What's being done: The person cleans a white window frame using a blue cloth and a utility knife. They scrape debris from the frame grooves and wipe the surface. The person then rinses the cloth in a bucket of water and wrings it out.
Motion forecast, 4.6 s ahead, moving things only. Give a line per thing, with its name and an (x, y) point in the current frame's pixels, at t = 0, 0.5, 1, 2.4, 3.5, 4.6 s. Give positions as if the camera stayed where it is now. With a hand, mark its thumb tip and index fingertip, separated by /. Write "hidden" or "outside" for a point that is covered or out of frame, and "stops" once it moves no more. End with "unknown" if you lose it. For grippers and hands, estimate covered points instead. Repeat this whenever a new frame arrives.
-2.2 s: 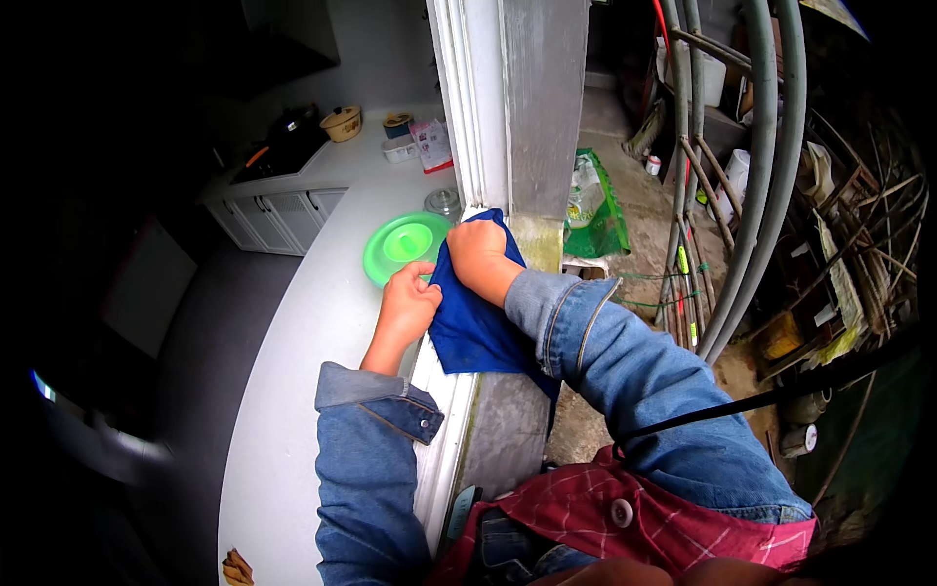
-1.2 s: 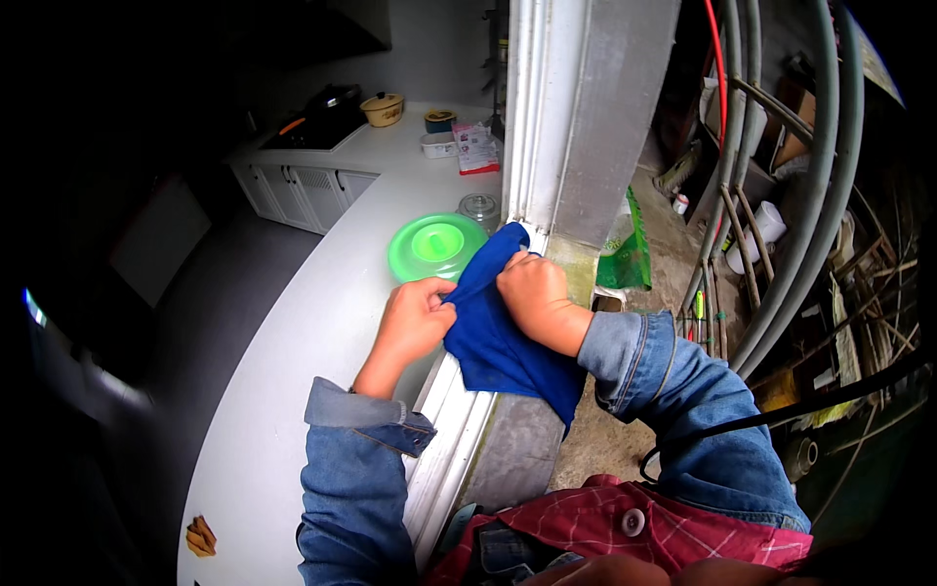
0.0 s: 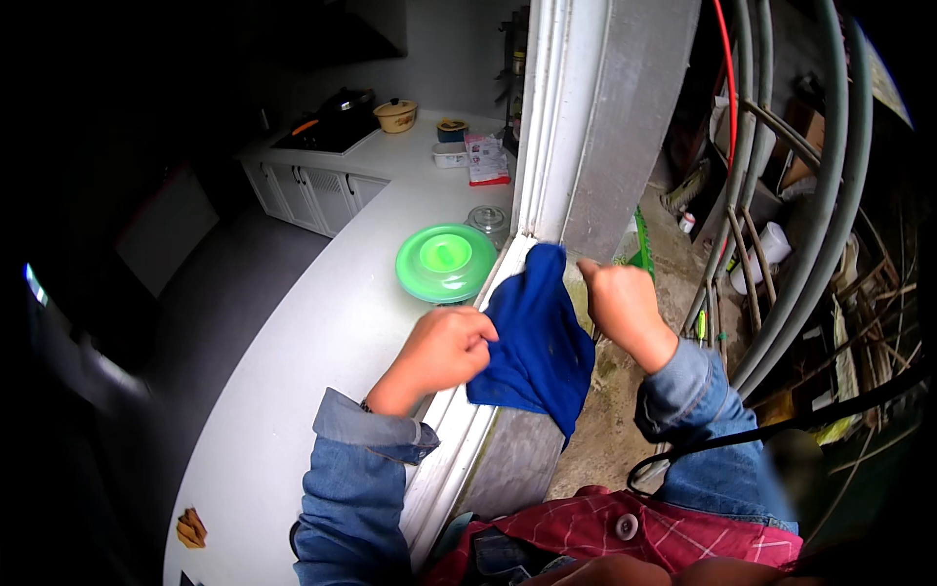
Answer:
blue cloth: (534, 340) (537, 335) (542, 350) (538, 332) (533, 333) (515, 360)
small knife with light blue handle: (574, 256) (570, 280) hidden (593, 280) hidden hidden
left hand: (478, 345)/(486, 338) (513, 377)/(515, 376) (506, 345)/(508, 328) (529, 410)/(533, 404) (523, 382)/(523, 376) (451, 325)/(456, 322)
right hand: (592, 286)/(585, 271) (594, 293)/(585, 282) (546, 259)/(548, 262) (616, 295)/(609, 283) (557, 296)/(557, 288) (520, 280)/(518, 279)

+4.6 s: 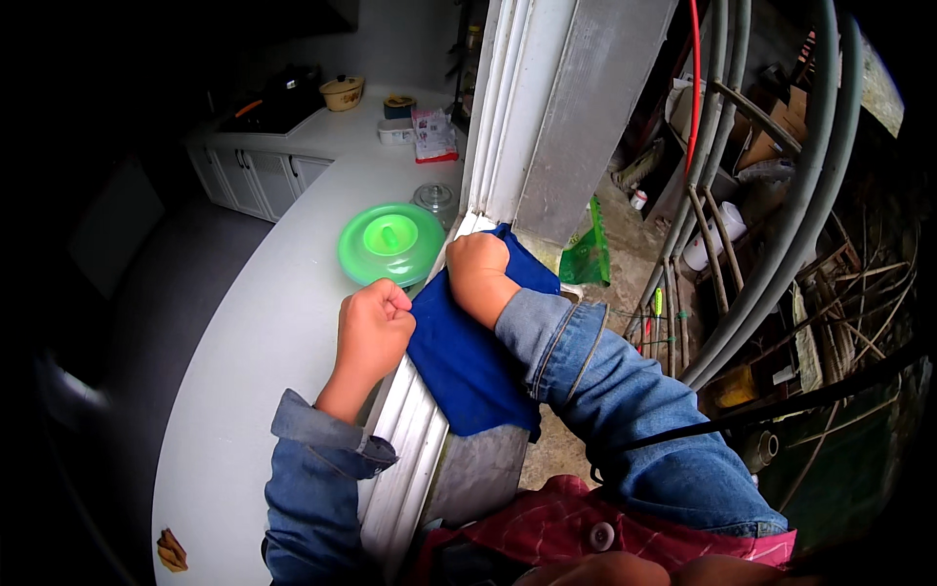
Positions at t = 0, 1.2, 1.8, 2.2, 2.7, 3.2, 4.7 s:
blue cloth: (468, 349) (477, 337) (516, 329) (531, 333) (521, 330) (506, 368) (570, 451)
small knife with light blue handle: hidden hidden (525, 296) (528, 291) (557, 297) (608, 358) (640, 529)
left hand: (398, 316)/(403, 312) (413, 322)/(417, 318) (508, 426)/(505, 420) (519, 429)/(501, 424) (496, 435)/(496, 429) (466, 424)/(499, 394) (667, 449)/(657, 441)
right hand: (469, 263)/(466, 262) (490, 267)/(498, 262) (532, 303)/(522, 280) (535, 301)/(530, 280) (568, 307)/(554, 291) (621, 366)/(599, 344) (650, 534)/(647, 522)

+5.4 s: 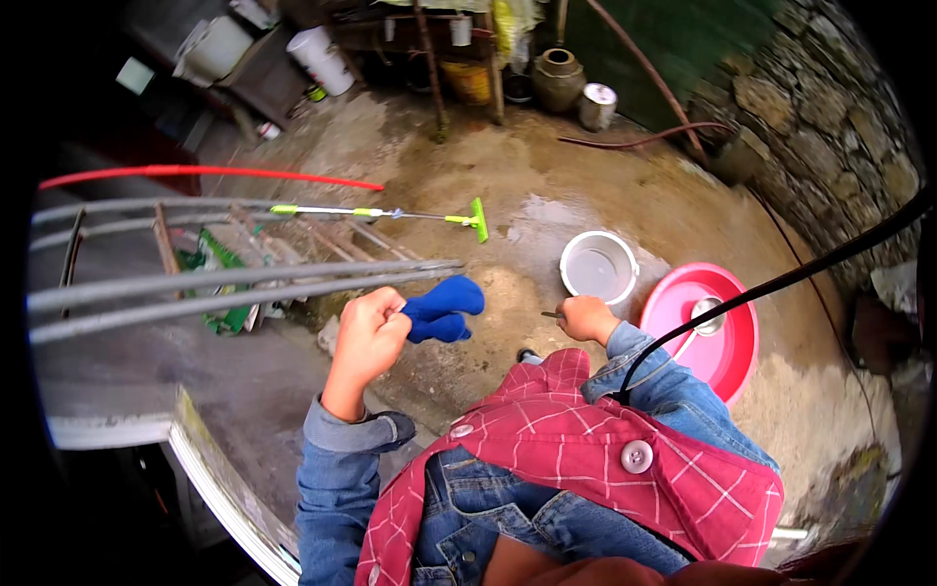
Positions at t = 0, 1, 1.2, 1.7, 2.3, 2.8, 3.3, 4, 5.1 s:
blue cloth: (439, 309) (590, 266) (590, 266) (590, 266) (590, 266) (590, 266) (590, 266) (590, 266) (577, 272)
small knife with light blue handle: (556, 314) (613, 404) (633, 368) (576, 309) (544, 299) (438, 455) outside hidden hidden
left hand: (399, 319)/(398, 316) (532, 290)/(535, 291) (514, 313)/(514, 318) (579, 310)/(587, 319) (548, 300)/(552, 307) (303, 458)/(302, 460) (343, 582)/outside (406, 376)/(387, 365) (567, 312)/(563, 311)
right hand: (560, 325)/(564, 319) (615, 411)/(619, 404) (628, 373)/(644, 356) (578, 325)/(592, 295) (552, 311)/(562, 281) (564, 298)/(552, 278) (567, 305)/(556, 293) (607, 328)/(604, 318) (571, 296)/(580, 292)

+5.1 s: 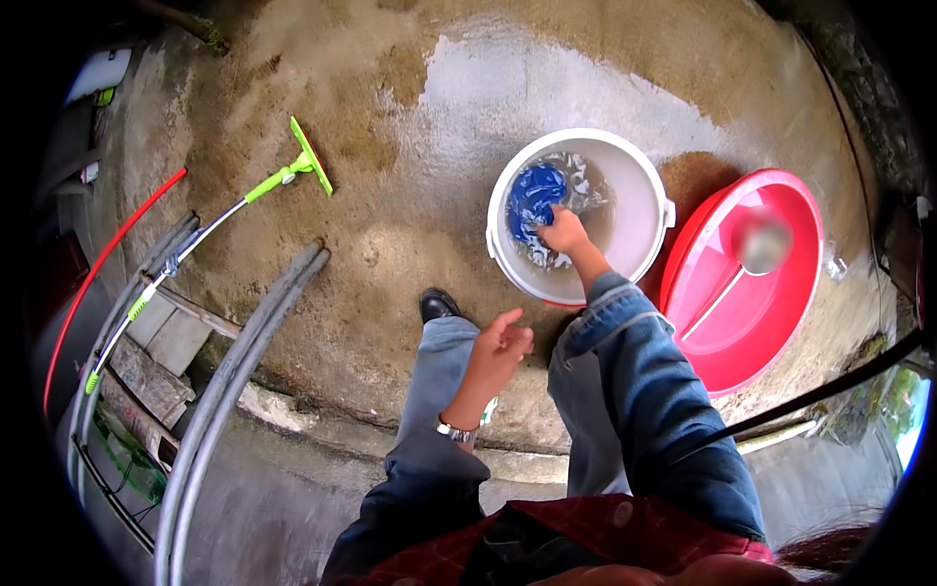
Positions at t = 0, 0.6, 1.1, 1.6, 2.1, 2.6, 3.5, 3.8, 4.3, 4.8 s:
blue cloth: (536, 201) (584, 262) (583, 254) (566, 213) (556, 208) (580, 263) (582, 204) (568, 202) (532, 217) (645, 254)
left hand: (528, 331)/(521, 309) (534, 211)/(579, 224) (551, 221)/(556, 230) (496, 215)/(491, 210) (479, 226)/(481, 222) (511, 210)/(550, 217) (535, 219)/(532, 225) (557, 226)/(558, 221) (538, 257)/(524, 233) (515, 221)/(534, 231)
right hand: (533, 230)/(547, 210) (535, 325)/(564, 308) (578, 213)/(579, 228) (590, 229)/(608, 198) (572, 217)/(570, 191) (578, 352)/(566, 311) (606, 236)/(621, 210) (525, 237)/(539, 192) (543, 228)/(549, 206) (606, 336)/(602, 294)

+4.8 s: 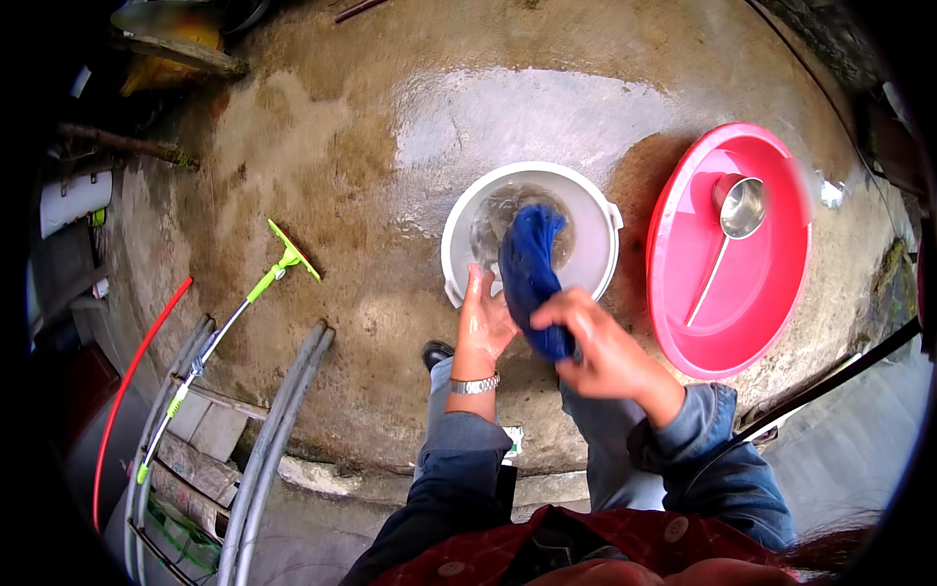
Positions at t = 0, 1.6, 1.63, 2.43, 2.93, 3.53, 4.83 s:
blue cloth: (534, 278) (532, 278) (529, 278) (531, 286) (530, 285) (545, 310) (381, 231)
left hand: (470, 267)/(501, 268) (553, 292)/(512, 255) (555, 293)/(512, 257) (513, 293)/(537, 281) (455, 290)/(550, 271) (561, 311)/(558, 298) (388, 243)/(364, 228)
right hand: (567, 352)/(543, 317) (502, 241)/(502, 230) (502, 245)/(502, 231) (559, 226)/(550, 182) (607, 261)/(562, 221) (524, 288)/(529, 276) (519, 314)/(516, 307)

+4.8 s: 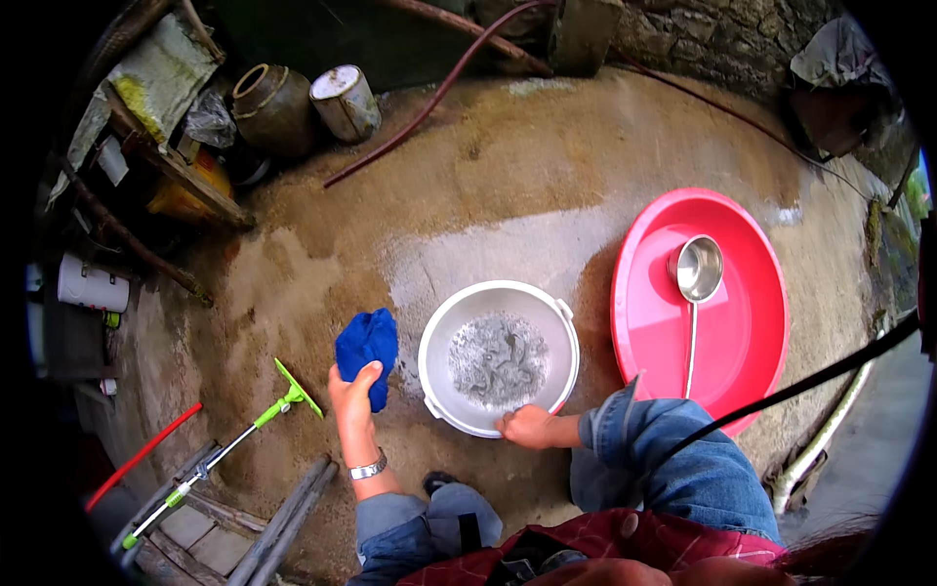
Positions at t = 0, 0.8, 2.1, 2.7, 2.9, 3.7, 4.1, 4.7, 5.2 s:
blue cloth: (367, 352) (321, 319) (325, 317) (475, 291) (498, 306) stops
white plastic bucket: (498, 359) (518, 265) (512, 240) (494, 308) stops
long-handled steel ladle: (697, 272) (697, 272) (697, 272) (697, 272) (697, 272) (705, 261) (750, 333) (661, 266) (667, 235)
left hand: (375, 364)/(355, 354) (326, 328)/(322, 323) (331, 328)/(328, 319) (471, 317)/(459, 294) (434, 298)/(436, 296) (353, 287)/(357, 290) (310, 290)/(315, 291) (280, 307)/(288, 306) (303, 298)/(308, 297)
right hand: (509, 430)/(505, 424) (530, 234)/(530, 231) (505, 258)/(504, 254) (550, 325)/(546, 309) (676, 291)/(685, 287) (697, 333)/(698, 341) (701, 364)/(697, 369) (664, 309)/(659, 312) (683, 353)/(673, 343)

